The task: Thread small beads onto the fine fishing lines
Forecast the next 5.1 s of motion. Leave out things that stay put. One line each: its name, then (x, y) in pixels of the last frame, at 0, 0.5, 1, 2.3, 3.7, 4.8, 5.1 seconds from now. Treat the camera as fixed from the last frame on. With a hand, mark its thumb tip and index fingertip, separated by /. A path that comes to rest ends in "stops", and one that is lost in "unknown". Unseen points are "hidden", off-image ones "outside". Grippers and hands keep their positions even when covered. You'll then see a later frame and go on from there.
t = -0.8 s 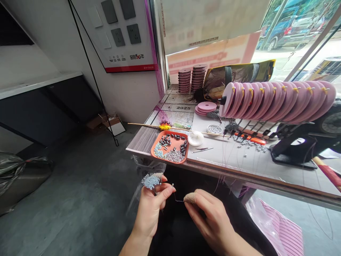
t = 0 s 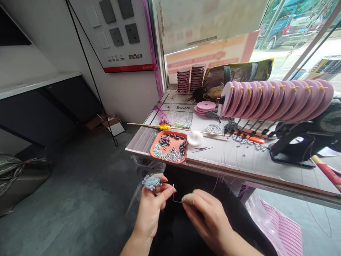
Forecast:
bundle of wires with light blue beads: (151, 182) (151, 183) (151, 183) (156, 190) (163, 185) (153, 179) (123, 168)
fine fishing line: (175, 201) (175, 201) (175, 201) (183, 194) (177, 198) (177, 205) (177, 200)
left hand: (175, 185)/(167, 179) (175, 186)/(167, 179) (175, 185)/(166, 178) (179, 189)/(171, 179) (174, 186)/(170, 185) (167, 183)/(168, 184) (144, 168)/(143, 170)
right hand: (186, 203)/(183, 210) (186, 203)/(183, 210) (186, 203)/(184, 212) (183, 195)/(185, 203) (185, 201)/(186, 210) (182, 203)/(184, 216) (186, 202)/(187, 215)

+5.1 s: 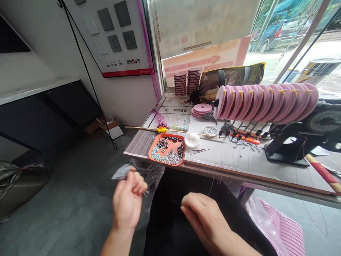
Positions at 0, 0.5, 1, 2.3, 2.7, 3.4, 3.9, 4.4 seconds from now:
bundle of wires with light blue beads: (123, 173) (161, 185) (163, 185) (152, 183) (158, 180) (163, 188) (163, 196) (152, 182)
fine fishing line: (176, 203) (181, 186) (176, 199) (178, 207) (178, 198) (177, 195) (181, 192) (178, 208)
left hand: (143, 172)/(143, 174) (172, 187)/(170, 192) (174, 189)/(171, 195) (160, 181)/(161, 184) (167, 181)/(165, 188) (175, 190)/(173, 195) (175, 195)/(174, 191) (158, 181)/(160, 186)
right hand: (185, 206)/(186, 219) (187, 197)/(186, 205) (182, 204)/(182, 213) (183, 206)/(188, 222) (187, 200)/(184, 209) (183, 197)/(185, 209) (187, 193)/(187, 204) (184, 209)/(190, 224)

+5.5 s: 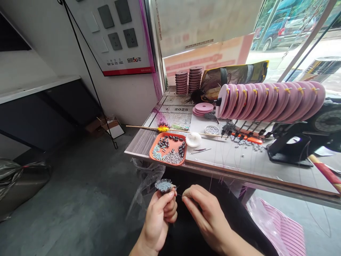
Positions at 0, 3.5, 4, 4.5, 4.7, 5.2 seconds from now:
bundle of wires with light blue beads: (164, 186) hidden hidden (152, 180) (164, 145) (170, 141)
fine fishing line: (179, 195) hidden hidden hidden (174, 185) hidden
right hand: (185, 197)/(186, 209) (208, 161)/(201, 160) (201, 146)/(194, 144) (169, 197)/(169, 201) (176, 190)/(180, 198) (184, 187)/(188, 197)

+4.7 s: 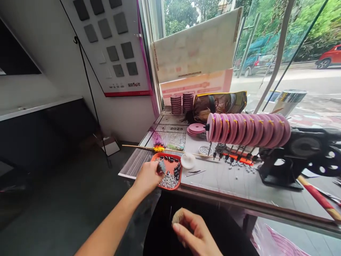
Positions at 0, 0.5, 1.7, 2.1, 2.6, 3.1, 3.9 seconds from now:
bundle of wires with light blue beads: (161, 167) (167, 163) (159, 213) (159, 214) (158, 218) (159, 217) (161, 216)
fine fishing line: (171, 215) hidden (180, 225) (179, 226) (180, 226) (182, 229) (176, 229)
small black and silver bead connector: hidden hidden (171, 218) (170, 217) (178, 224) (180, 228) hidden
left hand: (164, 172)/(164, 175) (167, 171)/(167, 170) (169, 216)/(170, 215) (168, 216)/(169, 215) (176, 225)/(175, 216) unknown
right hand: (173, 222)/(177, 231) (181, 219)/(186, 230) (184, 230)/(185, 240) (184, 232)/(185, 242) (181, 228)/(184, 238) (180, 233)/(178, 232) (182, 235)/(184, 249)

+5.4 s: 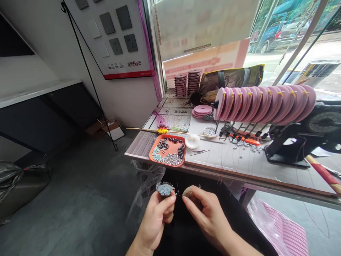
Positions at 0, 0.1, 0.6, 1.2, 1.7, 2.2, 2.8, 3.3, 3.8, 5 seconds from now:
bundle of wires with light blue beads: (165, 189) (165, 191) (161, 186) (155, 185) (158, 189) (161, 186) (161, 191) (167, 201) (166, 200) (152, 197)
fine fishing line: (178, 191) (180, 190) (177, 205) (174, 198) (173, 204) (175, 202) (174, 204) (179, 191) (180, 194) (174, 202)
small black and silver bead connector: (178, 195) (179, 195) (207, 191) (198, 185) (199, 189) (203, 190) (197, 188) hidden hidden (212, 192)
left hand: (177, 194)/(174, 194) (178, 195)/(173, 194) (172, 191)/(172, 189) (168, 186)/(164, 194) (171, 190)/(169, 194) (171, 188)/(170, 193) (172, 192)/(167, 196) (174, 201)/(173, 192) (174, 200)/(174, 194) (174, 202)/(169, 197)
right hand: (184, 198)/(186, 208) (184, 197)/(187, 207) (180, 205)/(181, 207) (183, 203)/(181, 210) (182, 207)/(180, 214) (183, 205)/(182, 213) (182, 206)/(183, 215) (183, 195)/(187, 206) (183, 196)/(184, 206) (181, 205)/(181, 214)

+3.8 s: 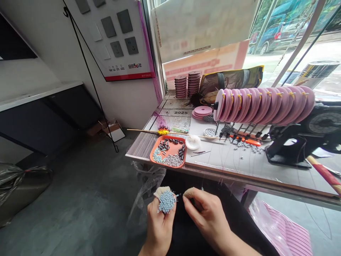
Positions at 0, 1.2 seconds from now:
bundle of wires with light blue beads: (167, 201) (153, 198)
fine fishing line: (181, 195) (175, 203)
right hand: (184, 197)/(185, 207) (182, 206)/(182, 215)

